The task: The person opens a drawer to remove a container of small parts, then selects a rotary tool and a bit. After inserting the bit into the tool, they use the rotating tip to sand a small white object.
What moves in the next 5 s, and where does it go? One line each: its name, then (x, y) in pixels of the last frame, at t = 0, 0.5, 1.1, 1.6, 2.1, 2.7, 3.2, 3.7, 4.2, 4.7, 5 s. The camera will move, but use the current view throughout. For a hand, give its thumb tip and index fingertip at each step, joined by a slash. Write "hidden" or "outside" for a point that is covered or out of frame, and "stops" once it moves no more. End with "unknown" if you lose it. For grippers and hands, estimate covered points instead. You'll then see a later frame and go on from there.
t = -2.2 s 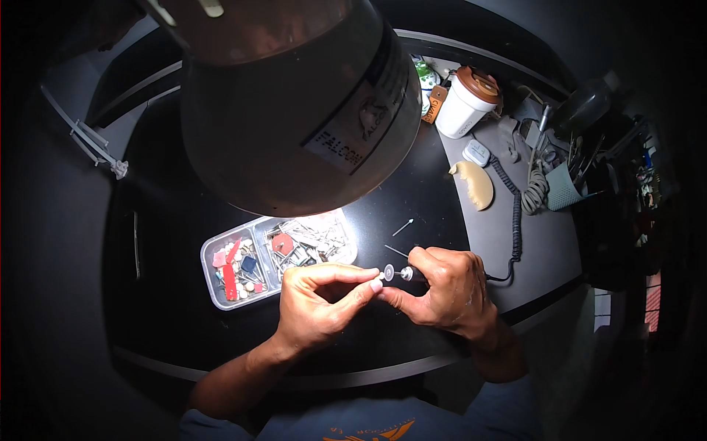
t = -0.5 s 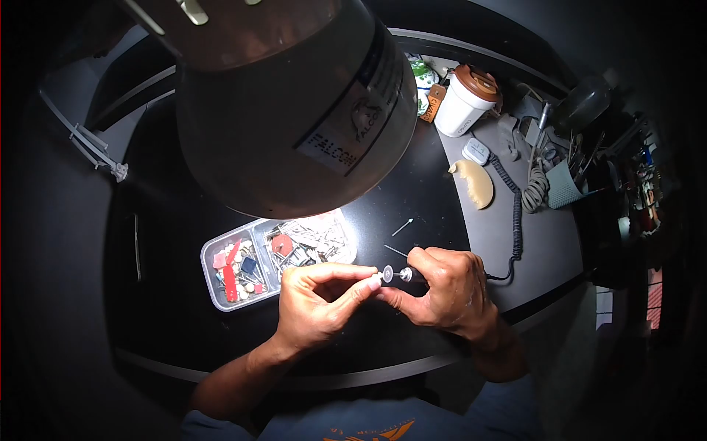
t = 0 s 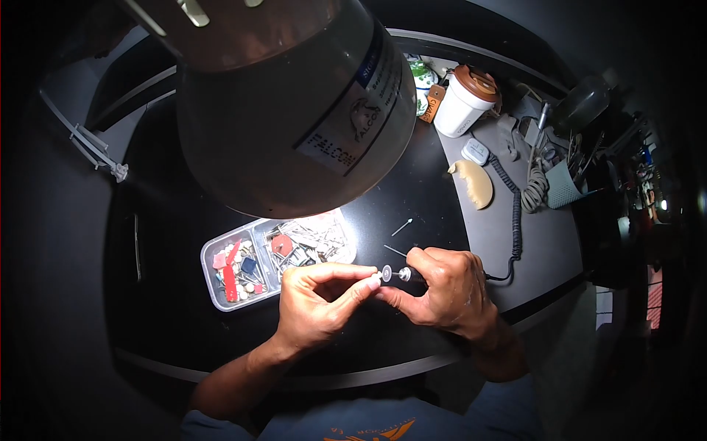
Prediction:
corded rotary tool with disc bit: (416, 275) (417, 274) (417, 274) (418, 273) (417, 273) (428, 273) (427, 296) (423, 309) (426, 302) (418, 278) (418, 276)

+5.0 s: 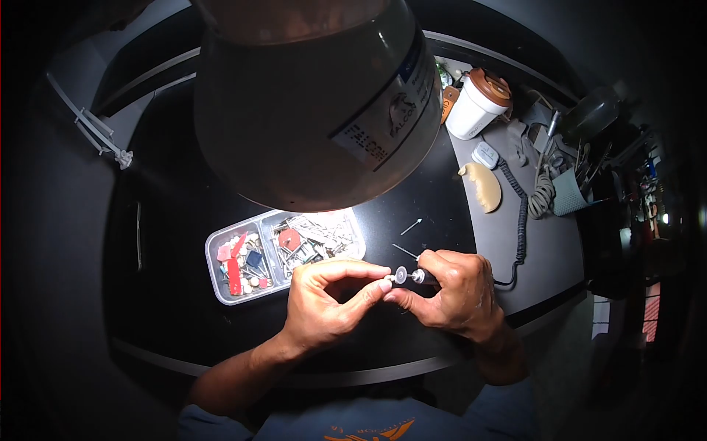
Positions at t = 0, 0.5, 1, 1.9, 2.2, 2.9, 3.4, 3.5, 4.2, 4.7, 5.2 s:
corded rotary tool with disc bit: (428, 277) (427, 277) (429, 277) (426, 279) (431, 278) (434, 279) (439, 313) (439, 312) (436, 292) (431, 279) (431, 278)
right hand: (383, 300)/(436, 282) (384, 299)/(435, 282) (384, 298)/(437, 282) (383, 299)/(435, 283) (385, 297)/(437, 281) (396, 288)/(435, 278) (407, 289)/(408, 273) (408, 289)/(409, 271) (396, 300)/(425, 275) (385, 300)/(439, 281) (386, 299)/(438, 282)

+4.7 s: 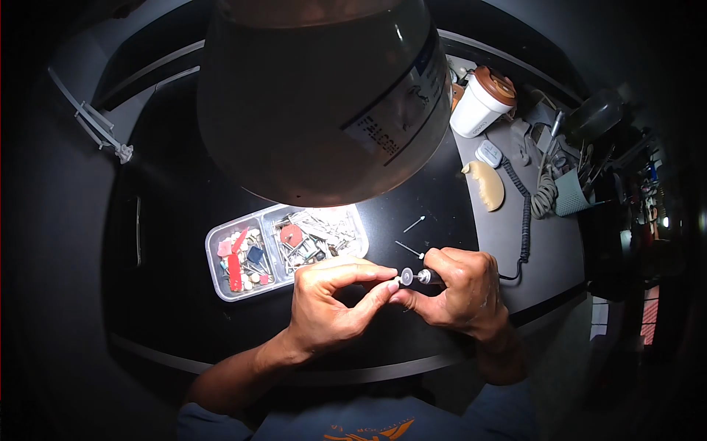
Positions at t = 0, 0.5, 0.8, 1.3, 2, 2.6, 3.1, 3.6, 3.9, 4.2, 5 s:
right hand: (388, 298)/(442, 279) (389, 297)/(441, 280) (389, 297)/(442, 280) (390, 296)/(443, 279) (390, 297)/(443, 279) (390, 295)/(444, 278) (390, 297)/(442, 279) (390, 296)/(440, 280) (390, 296)/(440, 280) (393, 288)/(450, 277) (397, 284)/(452, 277)

